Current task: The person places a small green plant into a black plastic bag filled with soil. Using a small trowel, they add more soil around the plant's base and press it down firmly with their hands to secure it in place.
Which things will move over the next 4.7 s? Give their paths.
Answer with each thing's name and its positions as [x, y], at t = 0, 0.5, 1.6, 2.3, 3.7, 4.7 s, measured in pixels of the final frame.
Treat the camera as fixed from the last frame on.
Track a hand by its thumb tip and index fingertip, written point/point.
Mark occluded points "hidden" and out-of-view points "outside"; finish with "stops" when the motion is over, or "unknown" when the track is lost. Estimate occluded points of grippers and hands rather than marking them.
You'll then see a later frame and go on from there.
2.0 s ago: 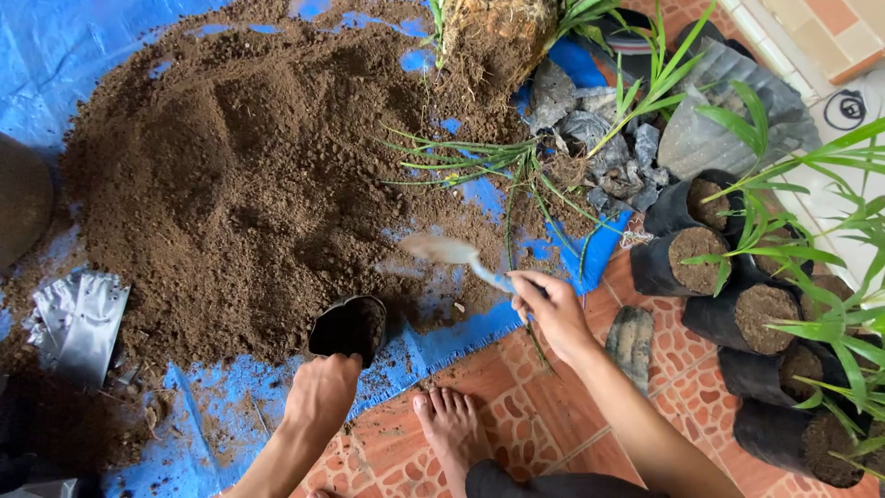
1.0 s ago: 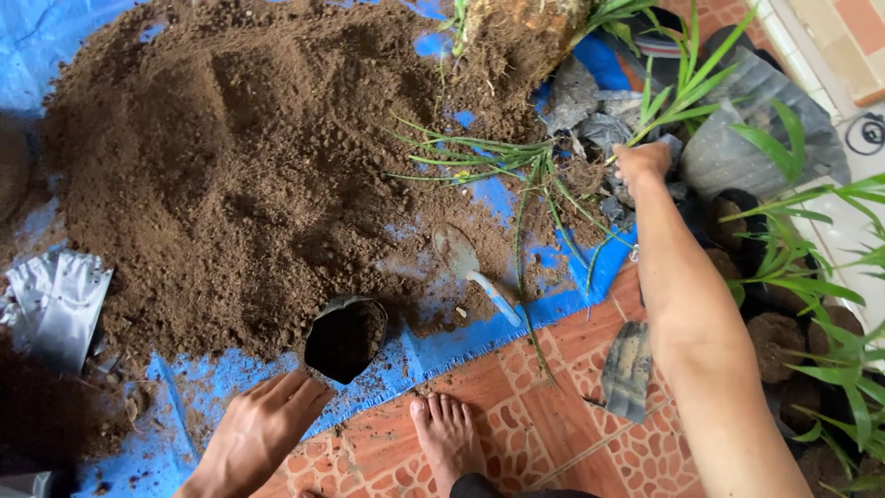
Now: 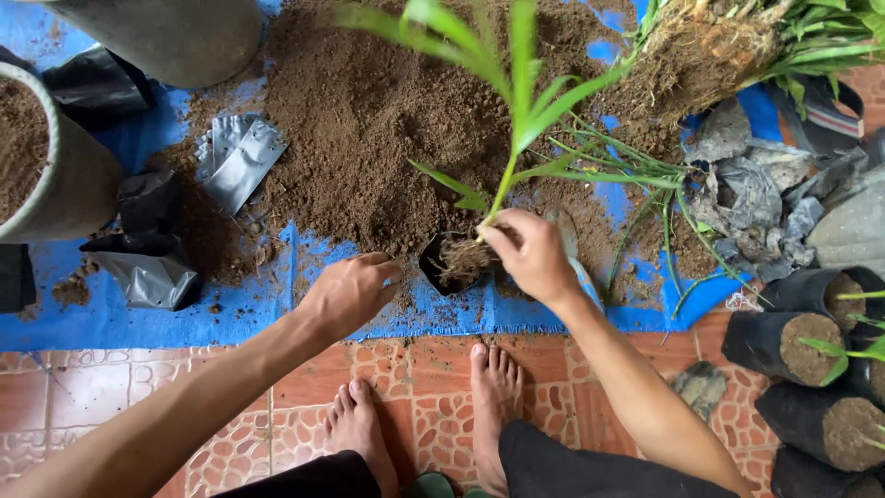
small trowel with blue handle: [573, 259] [573, 259] [573, 259] [573, 259] [573, 256] [549, 211]
small green palm seedling: [516, 145] [513, 163] [495, 191] [492, 203] [485, 213] [478, 202]
left hand: [394, 285]/[396, 281] [381, 287]/[386, 281] [443, 296]/[455, 281] [446, 291]/[445, 290] [470, 260]/[460, 256] [462, 251]/[449, 247]
right hand: [479, 230]/[482, 226] [492, 221]/[492, 220] [470, 238]/[475, 242] [468, 248]/[473, 249] [566, 277]/[578, 278] [555, 226]/[559, 223]

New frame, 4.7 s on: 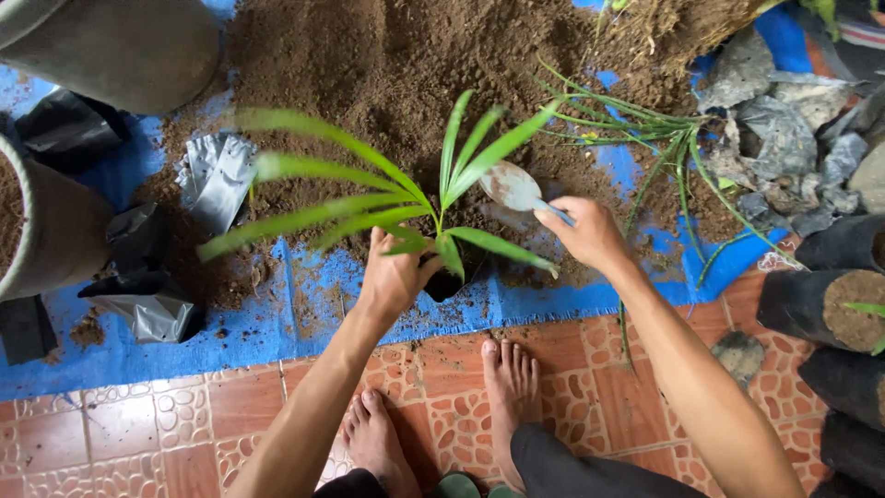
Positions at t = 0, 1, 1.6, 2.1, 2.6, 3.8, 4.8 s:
small trowel with blue handle: [534, 202] [508, 204] [521, 246] [521, 242] [505, 241] [492, 242] [465, 236]
small green palm seedling: [438, 214] [443, 193] [438, 197] [443, 204] [455, 207] stops
right hand: [542, 218]/[548, 213] [521, 208]/[525, 207] [547, 245]/[544, 240] [551, 242]/[548, 233] [526, 240]/[522, 231] [504, 240]/[510, 234] [499, 245]/[511, 248]

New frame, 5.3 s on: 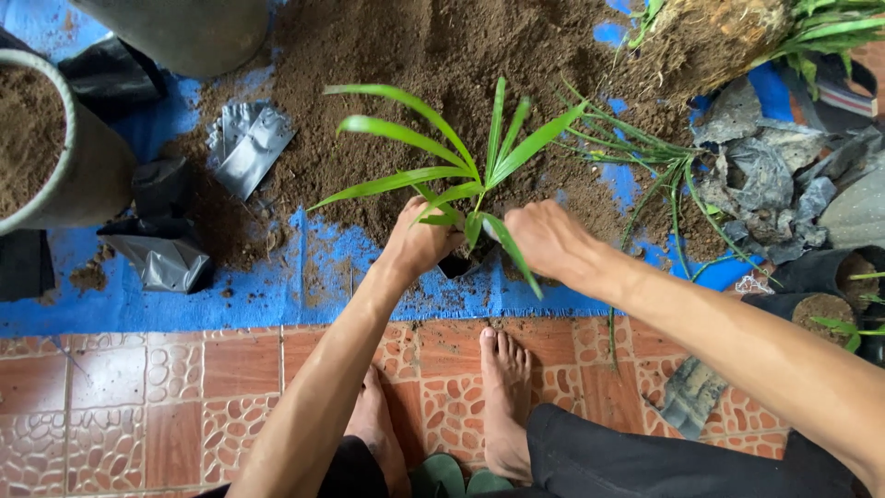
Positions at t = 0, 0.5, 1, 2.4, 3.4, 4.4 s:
small trowel with blue handle: [492, 228] [577, 192] [517, 188] [559, 247] [517, 270] [508, 272]
small green palm seedling: [484, 187] [491, 193] [486, 191] [486, 171] [490, 169] [494, 171]
black plastic planting bag: [463, 253] [463, 256] [467, 249] [469, 254] [480, 246] [474, 254]
right hand: [516, 230]/[524, 249] [603, 194]/[597, 190] [515, 192]/[515, 193] [584, 251]/[580, 247] [541, 267]/[535, 268] [530, 253]/[532, 282]

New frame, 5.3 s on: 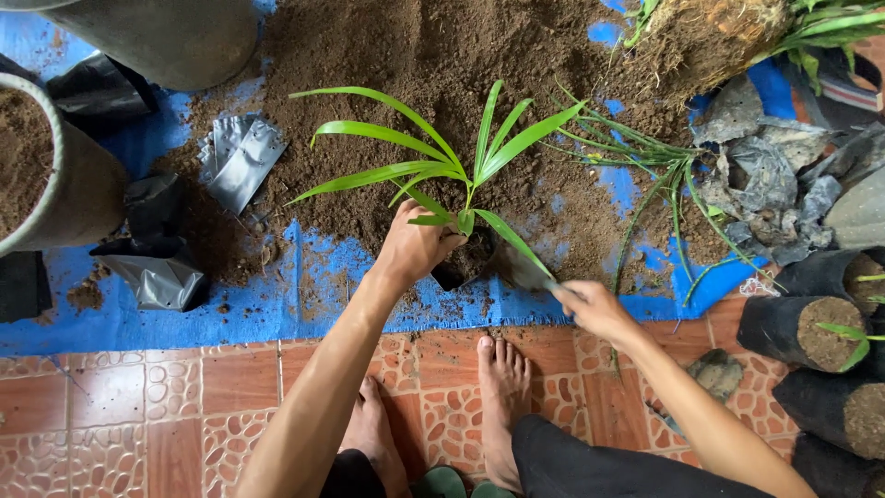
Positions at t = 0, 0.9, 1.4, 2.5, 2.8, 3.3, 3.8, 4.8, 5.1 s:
small trowel with blue handle: [546, 282] [526, 214] [540, 236] [509, 218] [500, 224] [531, 224] [511, 229] [505, 243] [524, 238]
small green palm seedling: [470, 184] [468, 213] [473, 214] [482, 185] [488, 184] [492, 188] [489, 191] [474, 177] [476, 186]
right hand: [561, 291]/[555, 296] [522, 218]/[523, 213] [567, 241]/[563, 238] [532, 216]/[527, 214] [526, 222]/[517, 217] [559, 237]/[554, 225] [539, 237]/[527, 232] [522, 254]/[530, 258] [539, 238]/[555, 255]

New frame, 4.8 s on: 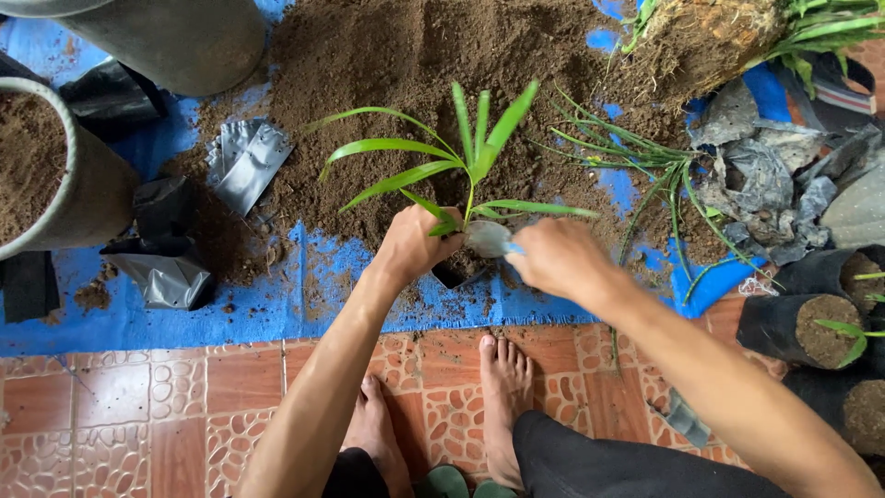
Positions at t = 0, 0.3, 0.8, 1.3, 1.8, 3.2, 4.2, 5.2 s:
small trowel with blue handle: [503, 245] [522, 240] [498, 242] [553, 216] [561, 209] [551, 264] [503, 277] [488, 271]
small green palm seedling: [473, 180] [475, 189] [481, 192] [477, 213] [467, 217] [473, 181] stops
right hand: [520, 256]/[528, 259] [537, 239]/[553, 256] [525, 238]/[530, 254] [573, 224]/[574, 225] [570, 214]/[570, 215] [583, 264]/[575, 267] [524, 258]/[527, 277] [523, 284]/[502, 269]

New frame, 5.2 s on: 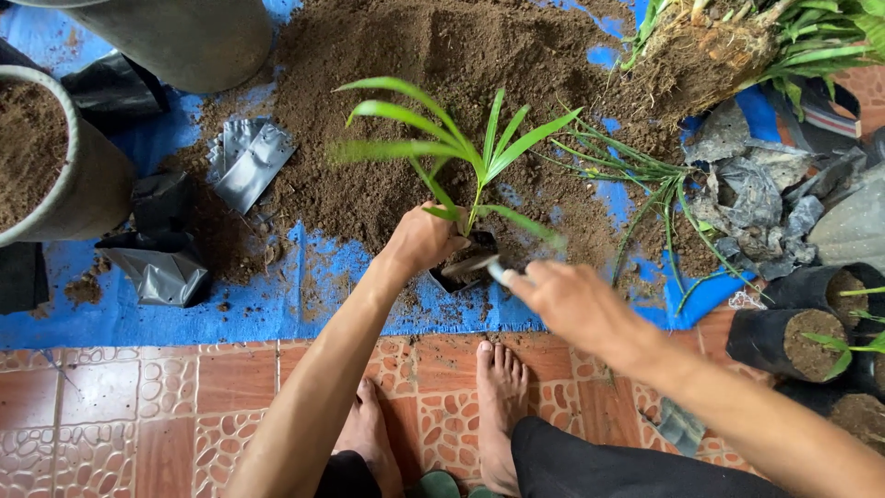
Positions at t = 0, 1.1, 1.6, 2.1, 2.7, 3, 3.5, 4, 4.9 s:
small trowel with blue handle: [494, 267] [500, 254] [507, 247] [512, 253] [559, 234] [555, 238] [548, 246] stops
small green palm seedling: [481, 180] [476, 236] [496, 221] [492, 205] [504, 212] [498, 213] stops
left hand: [462, 240]/[455, 230] [470, 254]/[446, 261] [475, 260]/[464, 248] [455, 259]/[451, 256] [449, 266]/[448, 255] [456, 260]/[453, 249] [439, 269]/[436, 256] [461, 291]/[441, 263] [468, 299]/[458, 249]
right hand: [525, 282]/[504, 267] [521, 276]/[520, 267] [532, 261]/[513, 246] [533, 268]/[522, 252] [572, 251]/[568, 235] [494, 254]/[494, 234] [476, 249]/[483, 257] [476, 247]/[475, 253] [472, 247]/[472, 252]

